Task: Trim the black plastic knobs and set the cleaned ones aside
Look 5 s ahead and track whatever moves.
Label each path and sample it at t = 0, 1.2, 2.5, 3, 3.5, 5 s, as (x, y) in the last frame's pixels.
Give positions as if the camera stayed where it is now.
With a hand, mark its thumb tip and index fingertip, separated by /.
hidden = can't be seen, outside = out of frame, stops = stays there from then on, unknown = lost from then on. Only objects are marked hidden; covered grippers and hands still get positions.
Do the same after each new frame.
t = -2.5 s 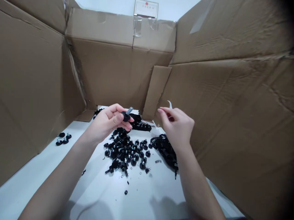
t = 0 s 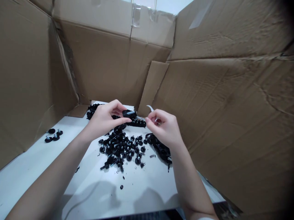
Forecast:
black plastic knob with metal stud: (128, 114) (138, 118) (119, 110) (87, 121) (66, 128) hidden
small white-handled scissors: (153, 115) (148, 118) hidden hidden (158, 115) (147, 116)
left hand: (131, 121)/(125, 113) (135, 120)/(136, 120) (122, 112)/(120, 107) (75, 123)/(70, 121) (97, 120)/(96, 118) unknown
right hand: (146, 119)/(149, 124) (138, 117)/(137, 121) (164, 120)/(164, 120) (157, 119)/(160, 123) (153, 120)/(156, 124) (145, 118)/(147, 124)

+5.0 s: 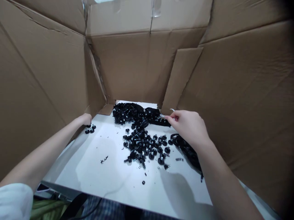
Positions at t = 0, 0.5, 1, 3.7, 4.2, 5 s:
small white-handled scissors: (171, 114) (171, 114) (171, 114) (168, 115) (166, 115) (166, 117)
right hand: (168, 116)/(170, 123) (168, 117)/(172, 124) (168, 117)/(170, 124) (164, 118)/(168, 126) (162, 118)/(166, 126) (161, 119)/(163, 126)

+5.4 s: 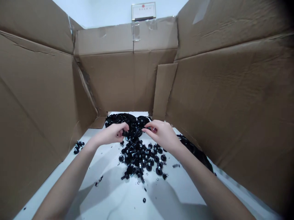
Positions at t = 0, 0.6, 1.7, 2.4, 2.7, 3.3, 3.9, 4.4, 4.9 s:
black plastic knob with metal stud: (125, 132) (122, 122) (133, 124) (133, 124) (134, 124) (142, 129) (141, 135) (134, 133) (135, 134)
small white-handled scissors: (151, 123) (145, 116) (176, 125) (163, 128) (162, 129) (158, 124) (163, 124) (157, 126) (156, 122)
left hand: (121, 138)/(127, 134) (132, 125)/(130, 123) (139, 118)/(139, 119) (141, 128)/(138, 120) (141, 127)/(139, 123) (145, 130)/(147, 123) (142, 134)/(149, 135) (137, 131)/(145, 131) (140, 136)/(142, 126)
right hand: (143, 129)/(144, 130) (136, 123)/(134, 124) (167, 122)/(158, 106) (155, 126)/(144, 120) (155, 126)/(144, 120) (155, 121)/(146, 114) (149, 126)/(150, 127) (147, 130)/(144, 131) (148, 126)/(146, 133)

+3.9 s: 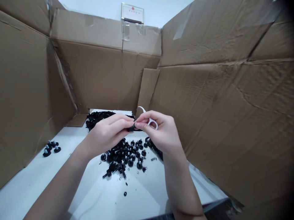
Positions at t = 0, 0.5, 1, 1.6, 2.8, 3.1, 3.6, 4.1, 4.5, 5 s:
black plastic knob with metal stud: (133, 126) (128, 125) (128, 126) (128, 117) (129, 117) (129, 117) (131, 118) (126, 120) (126, 123) (128, 125)
small white-handled scissors: (148, 120) (144, 121) (143, 117) (154, 128) (151, 124) (151, 125) (152, 121) (145, 125) (144, 127) (150, 120)
left hand: (129, 129)/(136, 129) (125, 126)/(133, 125) (128, 130)/(131, 121) (129, 124)/(126, 115) (129, 124)/(127, 117) (127, 124)/(126, 117) (130, 124)/(132, 117) (125, 123)/(133, 115) (124, 125)/(131, 118) (125, 128)/(133, 123)
right hand: (136, 121)/(137, 123) (135, 125)/(132, 126) (135, 121)/(134, 128) (146, 124)/(137, 110) (143, 119)/(135, 119) (140, 121)/(134, 119) (145, 117)/(139, 111) (136, 121)/(131, 123) (137, 124)/(132, 128) (137, 122)/(139, 121)

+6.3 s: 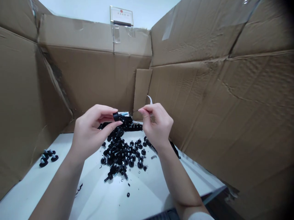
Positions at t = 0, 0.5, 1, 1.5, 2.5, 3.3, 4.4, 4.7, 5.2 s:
black plastic knob with metal stud: (119, 116) (109, 109) (101, 108) (85, 104) (123, 121) (109, 113) (121, 117) (124, 116) (123, 115)
small white-handled scissors: (152, 107) (160, 105) (166, 103) (170, 102) (132, 117) (151, 112) (137, 117) stops
left hand: (119, 122)/(117, 112) (111, 115)/(107, 106) (103, 113)/(100, 105) (87, 108)/(83, 100) (124, 128)/(118, 120) (111, 119)/(107, 110) (117, 114)/(121, 116) (123, 115)/(123, 113) (122, 115)/(121, 113)
right hand: (142, 108)/(141, 114) (153, 102)/(151, 108) (160, 100)/(158, 105) (163, 99)/(161, 104) (122, 124)/(120, 115) (144, 107)/(142, 111) (125, 119)/(124, 112) (126, 117)/(124, 120) (127, 117)/(123, 114)

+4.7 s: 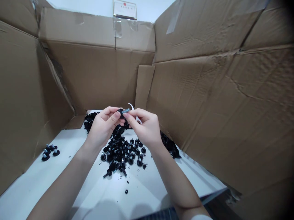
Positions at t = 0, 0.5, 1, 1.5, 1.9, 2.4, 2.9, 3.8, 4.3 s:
black plastic knob with metal stud: (123, 112) (122, 112) (119, 112) (120, 113) (120, 113) (94, 98) (103, 104) hidden hidden
small white-handled scissors: (135, 114) (135, 113) (136, 110) (136, 110) (135, 111) (159, 100) (172, 103) (174, 99) (173, 98)
left hand: (122, 112)/(122, 110) (121, 112)/(121, 109) (118, 112)/(117, 111) (120, 114)/(117, 111) (124, 119)/(119, 112) (87, 94)/(96, 97) (99, 103)/(105, 100) (66, 131)/(65, 131) (82, 136)/(81, 132)
right hand: (125, 114)/(123, 118) (127, 114)/(122, 111) (125, 113)/(120, 113) (126, 115)/(122, 116) (126, 114)/(125, 118) (148, 101)/(145, 104) (166, 108)/(163, 107) (166, 99)/(162, 105) (165, 99)/(160, 104)

